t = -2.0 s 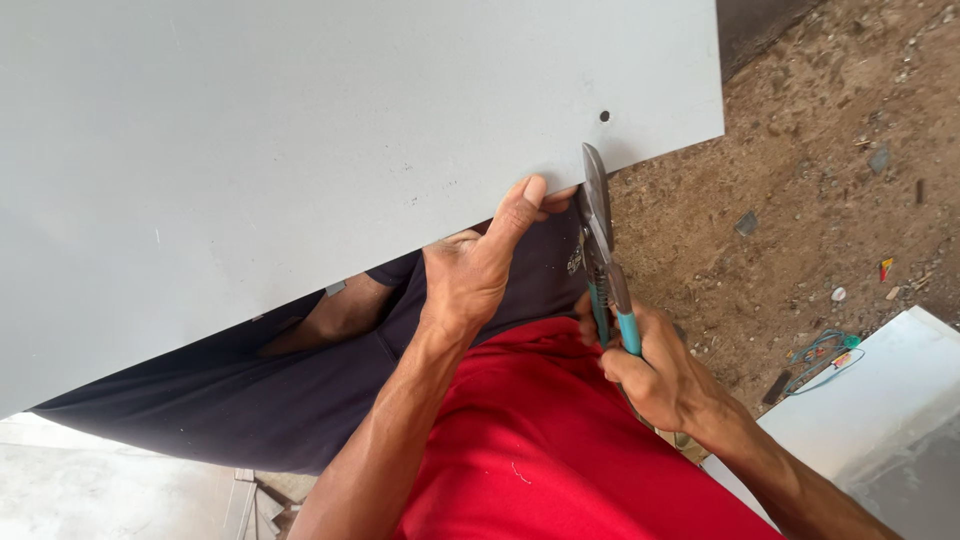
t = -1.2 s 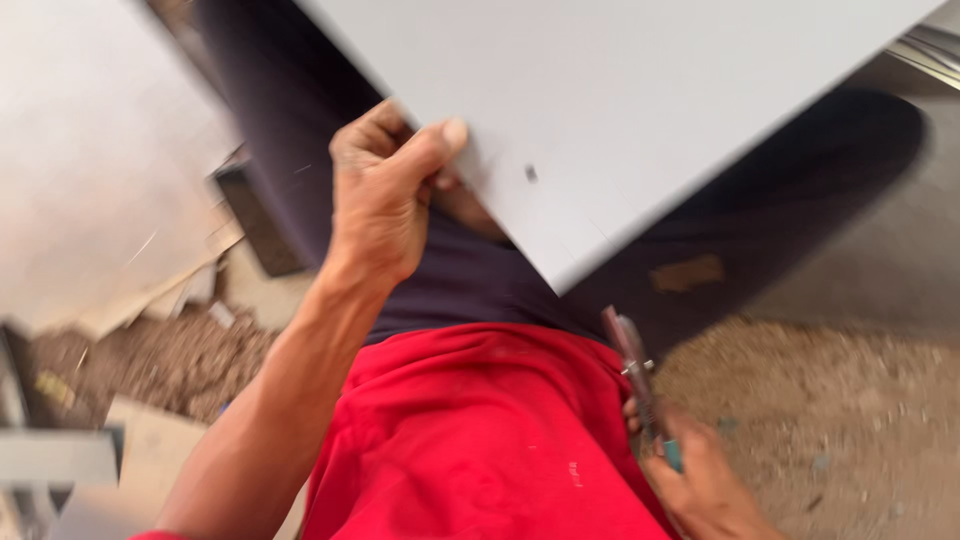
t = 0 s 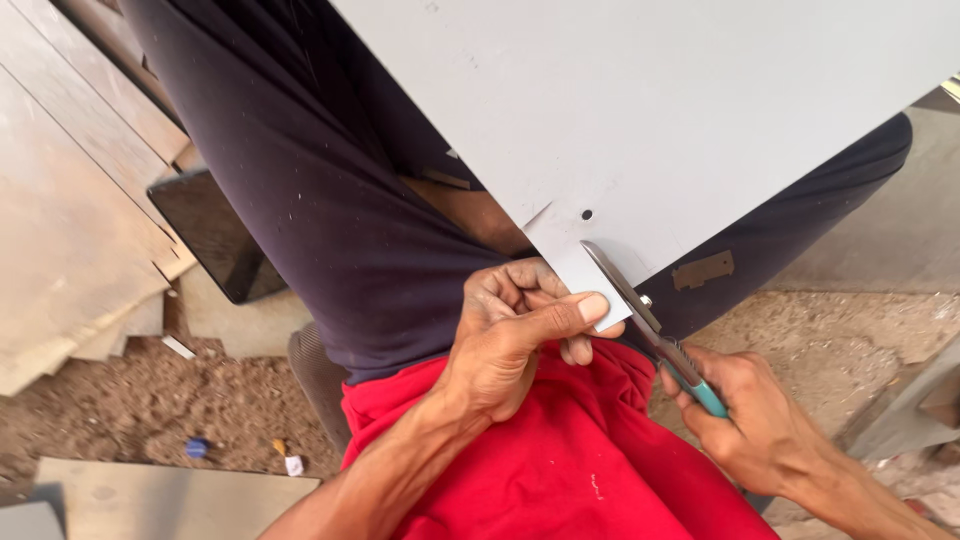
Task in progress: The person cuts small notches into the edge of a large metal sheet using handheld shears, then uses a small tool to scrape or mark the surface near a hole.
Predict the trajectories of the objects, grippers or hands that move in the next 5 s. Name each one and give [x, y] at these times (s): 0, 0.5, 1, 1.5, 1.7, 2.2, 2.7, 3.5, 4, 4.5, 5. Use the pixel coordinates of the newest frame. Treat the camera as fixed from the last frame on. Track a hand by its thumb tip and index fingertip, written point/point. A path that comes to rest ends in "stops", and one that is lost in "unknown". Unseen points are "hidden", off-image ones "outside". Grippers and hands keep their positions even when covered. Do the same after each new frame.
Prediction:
large grey metal sheet: [645, 98] [643, 97] [671, 89] [645, 113] [587, 129] [533, 145] [566, 106] [770, 130] [744, 132] [694, 90] [648, 94]
teal-handled metal shears: [654, 330] [647, 318] [676, 353] [675, 317] [689, 296] [691, 260] [645, 235] [633, 360] [634, 352] [625, 338] [650, 295]
short grey metal strip: [582, 279] [611, 287] [524, 252] hidden hidden hidden hidden hidden hidden hidden hidden
left hand: [592, 303]/[592, 306] [619, 330]/[614, 328] [565, 257]/[526, 220] [620, 283]/[597, 294] [473, 288]/[475, 239] [450, 305]/[452, 233] [414, 198]/[432, 228] [835, 287]/[824, 278] [813, 287]/[805, 279] [777, 265]/[768, 257] [637, 228]/[627, 225]
right hand: [675, 396]/[677, 392] [690, 380]/[698, 379] [688, 431]/[681, 422] [678, 385]/[664, 384] [708, 412]/[651, 362] [734, 358]/[678, 308] [741, 308]/[726, 296] [714, 422]/[705, 353] [708, 384]/[693, 369] [660, 372]/[657, 361] [713, 359]/[687, 336]

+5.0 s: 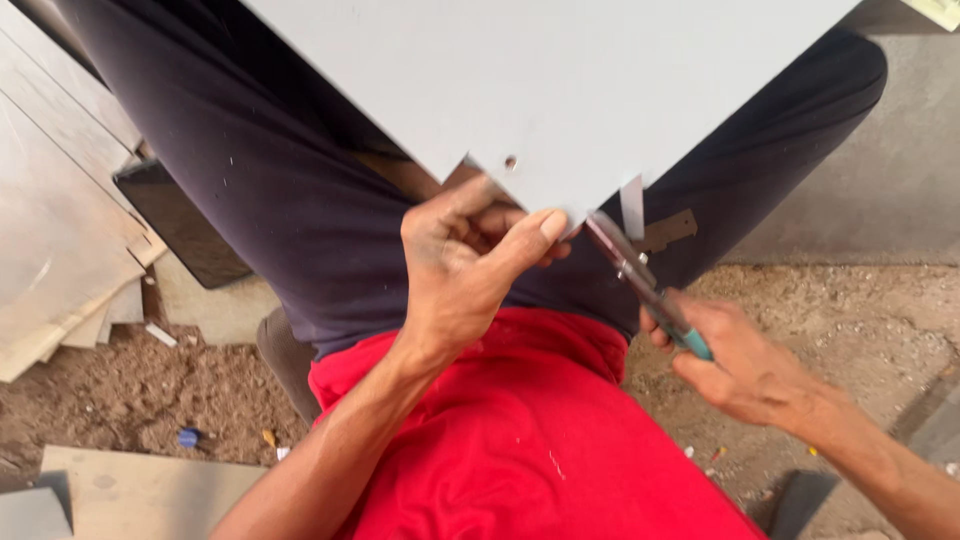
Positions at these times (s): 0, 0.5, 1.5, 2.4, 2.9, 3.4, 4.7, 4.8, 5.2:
large grey metal sheet: [547, 75] outside hidden hidden hidden hidden hidden hidden hidden
large grey metal sheet: hidden hidden hidden hidden hidden outside [753, 106] [749, 114] [756, 117]
teal-handled metal shears: [645, 288] [620, 296] [523, 325] stops
small brown notched marking plate: [667, 231] [667, 231] [667, 231] [667, 231] [667, 231] [667, 231] [931, 312] [941, 316] [948, 317]
left hand: [552, 217]/[546, 215] [630, 231]/[594, 217] [389, 200]/[349, 83] [326, 166]/[371, 134] [632, 268]/[638, 241] [537, 213]/[521, 233] [749, 251]/[871, 235] [758, 257]/[871, 236] [763, 256]/[870, 235]
right hand: [679, 354]/[656, 330] [630, 356]/[628, 350] outside outside outside [953, 354]/[956, 340] [919, 317]/[944, 306] [938, 309]/outside [840, 317]/[850, 322]

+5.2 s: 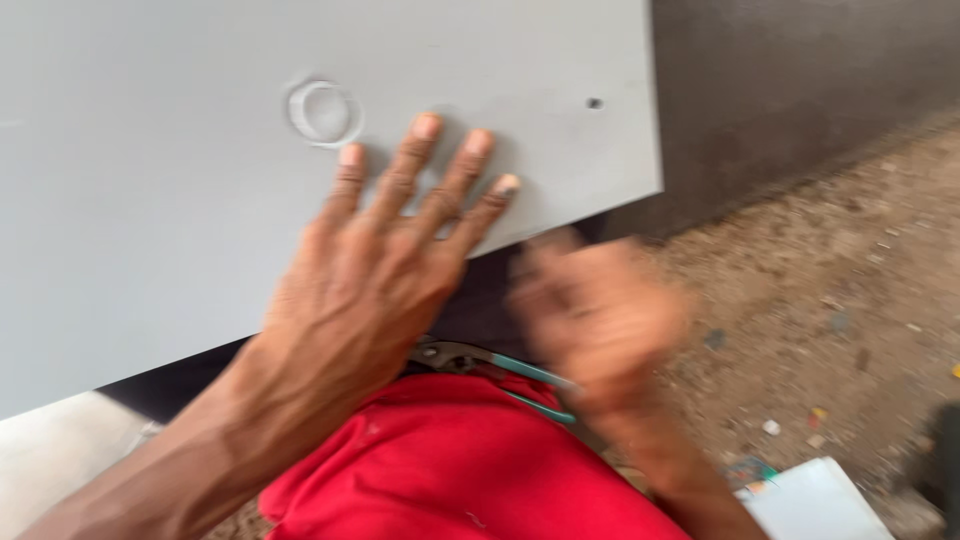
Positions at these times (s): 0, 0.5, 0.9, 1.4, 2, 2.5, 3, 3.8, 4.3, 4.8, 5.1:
large grey metal sheet: [293, 150] [308, 160] [310, 150] [258, 188] [143, 351] [127, 379] [164, 376] [147, 310] [142, 225] [162, 216] [144, 218]
teal-handled metal shears: [480, 366] [480, 366] [480, 366] [468, 340] [666, 338] [558, 276] [566, 269] [580, 232] [534, 325] [536, 324] [536, 312]
small brown notched marking plate: [666, 209] [698, 200] [490, 244] [523, 234] stops
left hand: [421, 258]/[503, 182] [419, 252]/[499, 191] [430, 240]/[513, 174] [533, 425]/[529, 401] [103, 468]/[90, 457] [160, 523]/[191, 483] [193, 481]/[219, 452] [186, 403]/[193, 372] [296, 252]/[316, 240] [316, 255]/[320, 241] [310, 266]/[315, 259]
right hand: [538, 277]/[554, 276] [713, 220]/[687, 179] [532, 269]/[551, 257] [533, 339]/[546, 300] [581, 397]/[566, 375] [417, 474]/[407, 414] [433, 456]/[414, 408] [472, 354]/[464, 333] [409, 426]/[393, 355] [402, 387]/[391, 362] [385, 380]/[384, 359]

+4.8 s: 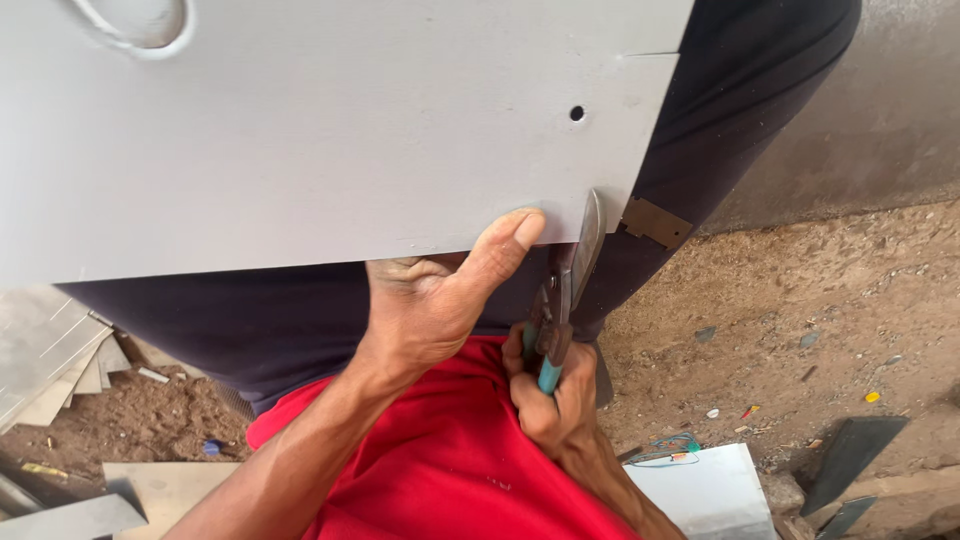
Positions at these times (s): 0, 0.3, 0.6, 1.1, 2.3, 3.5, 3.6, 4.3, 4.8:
large grey metal sheet: [322, 127] [307, 127] [310, 122] [279, 105] [292, 156] [478, 135] [425, 135] [313, 223] [342, 226]
teal-handled metal shears: [564, 300] [564, 295] [571, 291] [598, 261] [687, 310] [702, 313] [685, 325] [584, 306] [565, 318]
left hand: [523, 238]/[521, 218] [521, 253]/[520, 243] [533, 270]/[530, 261] [546, 275]/[545, 260] [526, 332]/[514, 264] [744, 244]/[744, 228] [701, 270]/[699, 246] [363, 394]/[342, 344] [386, 379]/[358, 338]
right hand: [529, 381]/[514, 349] [525, 375]/[513, 346] [537, 362]/[531, 333] [560, 323]/[550, 301] [646, 383]/[628, 368] [636, 398]/[610, 371] [636, 416]/[606, 382] [665, 381]/[621, 316] [644, 379]/[616, 340]

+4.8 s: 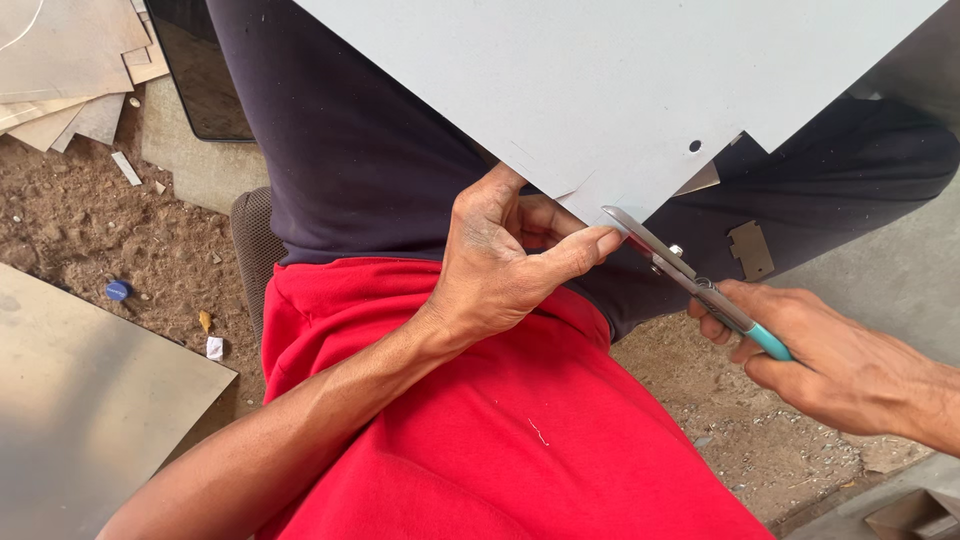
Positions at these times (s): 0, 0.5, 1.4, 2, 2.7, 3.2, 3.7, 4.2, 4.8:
large grey metal sheet: [622, 78] [587, 72] outside [693, 9] outside outside outside outside [504, 59]
teal-handled metal shears: [696, 287] [677, 268] [749, 281] [739, 308] [708, 264] [755, 246] [717, 230] [775, 320] [763, 296]
left hand: [606, 235]/[585, 187] [602, 246]/[590, 202] [845, 191]/[842, 172] outside [668, 125]/[662, 117] [744, 106]/[740, 93] [841, 148]/[823, 131] [911, 183]/[843, 152] [496, 372]/[529, 173]
right hand: [749, 367]/[716, 330] [738, 342]/[736, 334] [680, 360]/[666, 320] [672, 369]/[656, 336] [710, 361]/[690, 329] [699, 351]/[677, 296] [595, 289]/[601, 297] [701, 374]/[696, 363] [701, 379]/[693, 347]

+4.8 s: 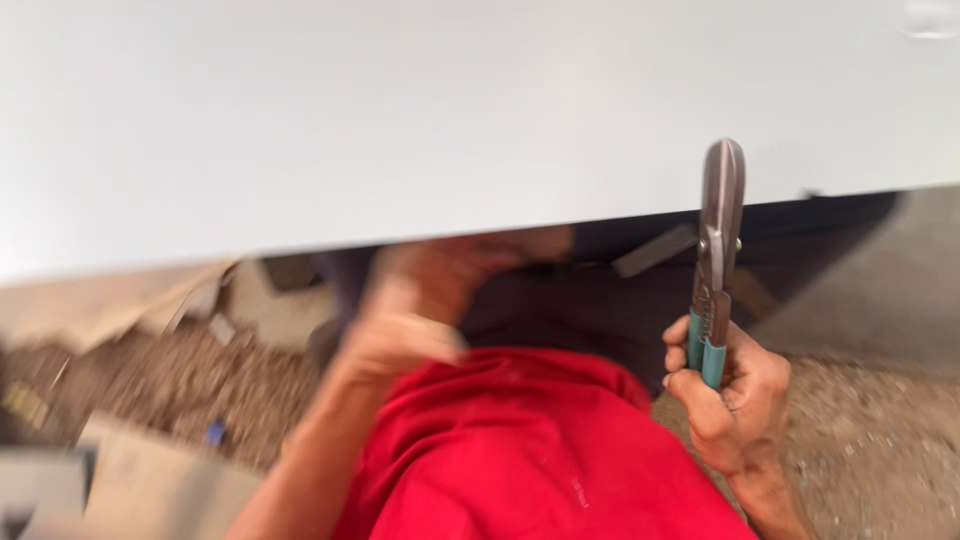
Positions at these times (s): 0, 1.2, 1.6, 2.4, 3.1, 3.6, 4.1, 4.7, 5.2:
large grey metal sheet: [435, 117] [304, 159] [335, 127] [313, 137] [274, 176] [289, 143] [415, 113] [494, 54] [500, 78]
teal-handled metal shears: [714, 278] [619, 273] [641, 254] [588, 259] [597, 347] stops
small brown notched marking plate: [754, 294] [754, 294] [754, 294] [754, 294] [754, 294] [733, 279] [712, 265] [722, 214] [733, 158]
long grey metal strip: [655, 251] [655, 251] [655, 251] [655, 251] [655, 251] [618, 233] hidden hidden hidden
left hand: [460, 350]/[478, 197] [405, 195]/[431, 189] [422, 180]/[438, 174] [542, 171]/[556, 149] [559, 165]/[551, 123] [178, 249]/[239, 220] [371, 243]/[369, 236] [587, 198]/[586, 213] [608, 197]/[608, 210]
right hand: [682, 364]/[670, 337] [642, 344]/[611, 299] [695, 312]/[689, 300] [562, 306]/[539, 312] [600, 345]/[614, 319] [626, 247]/[613, 207] [688, 266]/[719, 248] [691, 250]/[672, 241] [753, 201]/[734, 197]

